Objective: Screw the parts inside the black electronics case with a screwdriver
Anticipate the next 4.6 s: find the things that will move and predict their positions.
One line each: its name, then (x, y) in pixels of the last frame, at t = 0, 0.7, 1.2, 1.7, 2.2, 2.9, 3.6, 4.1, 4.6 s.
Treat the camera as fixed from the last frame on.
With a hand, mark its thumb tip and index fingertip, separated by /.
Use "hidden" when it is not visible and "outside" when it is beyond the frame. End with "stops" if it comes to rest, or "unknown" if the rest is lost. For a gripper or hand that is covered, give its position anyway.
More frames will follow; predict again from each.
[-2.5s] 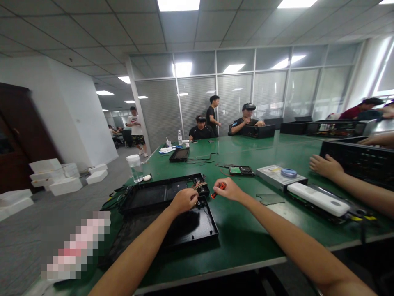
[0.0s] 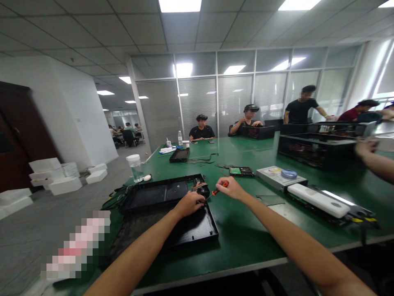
orange and black screwdriver: (215, 192) (200, 187) (200, 186) (222, 178) (230, 183) (232, 253) (226, 198) (212, 199) (213, 198)
black case panel with small gold circuit board: (166, 231) (166, 231) (166, 231) (166, 231) (166, 231) (175, 233) (176, 194) (177, 191) (177, 191)
black case panel with colored ribbon wires: (164, 193) (164, 193) (164, 193) (164, 193) (164, 193) (165, 193) (162, 242) (167, 231) (162, 229)
left hand: (203, 205)/(205, 203) (202, 205)/(205, 199) (203, 206)/(206, 198) (204, 204)/(207, 203) (204, 203)/(205, 200) (179, 202)/(180, 200) (178, 274)/(181, 269) (174, 203)/(171, 199) (173, 205)/(174, 208)
right hand: (218, 187)/(219, 189) (199, 179)/(204, 180) (199, 181)/(203, 177) (230, 175)/(229, 181) (219, 185)/(222, 187) (229, 245)/(229, 246) (228, 194)/(223, 191) (211, 203)/(219, 208) (210, 203)/(217, 207)

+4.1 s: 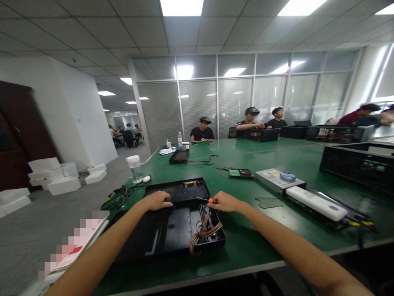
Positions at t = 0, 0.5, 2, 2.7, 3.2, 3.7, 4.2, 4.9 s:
orange and black screwdriver: (210, 201) (211, 199) (215, 187) (212, 191) (198, 189) (197, 190) (216, 195) (231, 180)
black case panel with colored ribbon wires: (165, 233) (159, 230) (156, 233) stops
left hand: (172, 204)/(170, 201) (171, 207)/(172, 209) (197, 205)/(199, 203) (197, 204)/(199, 204) (197, 205)/(199, 205) (196, 204)/(197, 205) (195, 205)/(198, 205) (182, 213)/(179, 214)
right hand: (209, 205)/(217, 210) (207, 204)/(215, 209) (222, 181)/(220, 181) (219, 186)/(218, 186) (193, 181)/(197, 178) (189, 181)/(197, 178) (222, 180)/(222, 187) (222, 185)/(226, 191)

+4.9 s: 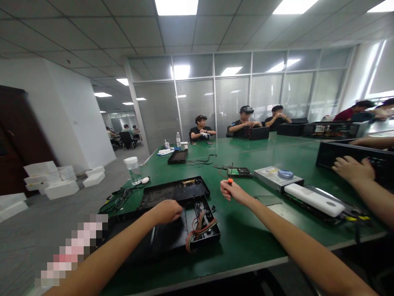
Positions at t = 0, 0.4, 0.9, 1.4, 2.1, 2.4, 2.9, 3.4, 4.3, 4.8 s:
orange and black screwdriver: (230, 181) (223, 256) (239, 265) (230, 222) (223, 190) (220, 195) (220, 195) (216, 198) (211, 201) (216, 198)
black case panel with small gold circuit board: (175, 192) (175, 192) (173, 192) (166, 210) (172, 233) (170, 239) stops
black case panel with colored ribbon wires: (156, 234) (158, 233) (171, 239) (166, 224) (159, 202) (159, 202) (159, 202) (159, 202) (159, 202) (169, 198)
left hand: (181, 215)/(179, 216) (177, 201)/(179, 190) (175, 201)/(180, 197) (171, 232)/(173, 233) (185, 209)/(180, 200) (183, 214)/(176, 210) (199, 215)/(201, 214) (197, 214)/(197, 216) (199, 212)/(198, 213) (204, 210)/(205, 210)
right hand: (221, 186)/(224, 192) (220, 246)/(216, 240) (233, 250)/(232, 250) unknown

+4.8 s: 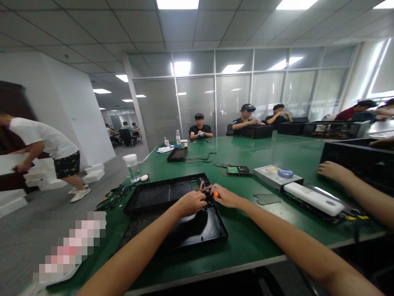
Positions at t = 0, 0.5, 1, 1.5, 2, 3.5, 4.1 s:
orange and black screwdriver: (215, 195) (214, 194) (210, 197) (209, 196) (208, 196) (217, 190) (214, 182)
right hand: (215, 198)/(212, 198) (211, 196)/(211, 198) (207, 199)/(206, 200) (205, 198)/(206, 200) (205, 199)/(202, 198) (212, 191)/(214, 196) (220, 190)/(218, 185)

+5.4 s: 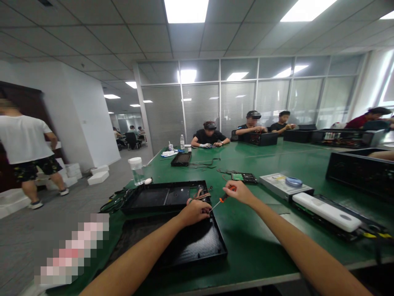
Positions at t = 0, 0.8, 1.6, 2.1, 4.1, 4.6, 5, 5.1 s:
orange and black screwdriver: (222, 200) (221, 201) (212, 199) (220, 198) (229, 194) (240, 285) hidden hidden
black case panel with colored ribbon wires: (166, 197) (166, 197) (166, 197) (166, 197) (166, 197) (168, 197) (165, 206) (165, 218)
left hand: (209, 217)/(212, 213) (211, 217)/(212, 214) (210, 218)/(211, 213) (210, 217)/(211, 214) (190, 207)/(203, 205) (173, 209)/(176, 203) (170, 230)/(174, 226) (168, 244)/(171, 241)
right hand: (225, 190)/(228, 193) (225, 193)/(226, 194) (209, 191)/(215, 188) (224, 188)/(230, 194) (220, 203)/(222, 203) (234, 269)/(236, 272) unknown

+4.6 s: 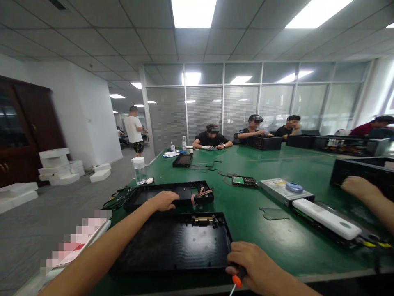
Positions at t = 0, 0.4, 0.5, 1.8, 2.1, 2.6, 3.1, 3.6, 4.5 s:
orange and black screwdriver: (236, 282) hidden hidden (216, 207) (215, 207) (220, 204) (221, 196) (224, 196) (215, 201)
black case panel with small gold circuit board: (175, 243) hidden hidden (180, 195) stops
black case panel with colored ribbon wires: (170, 197) (167, 204) (167, 216) (162, 236) stops
left hand: (174, 208)/(178, 202) (172, 226)/(175, 223) (170, 239)/(173, 237) (181, 209)/(181, 212) (190, 204)/(192, 205) (199, 207)/(201, 209) (201, 209)/(202, 212) stops

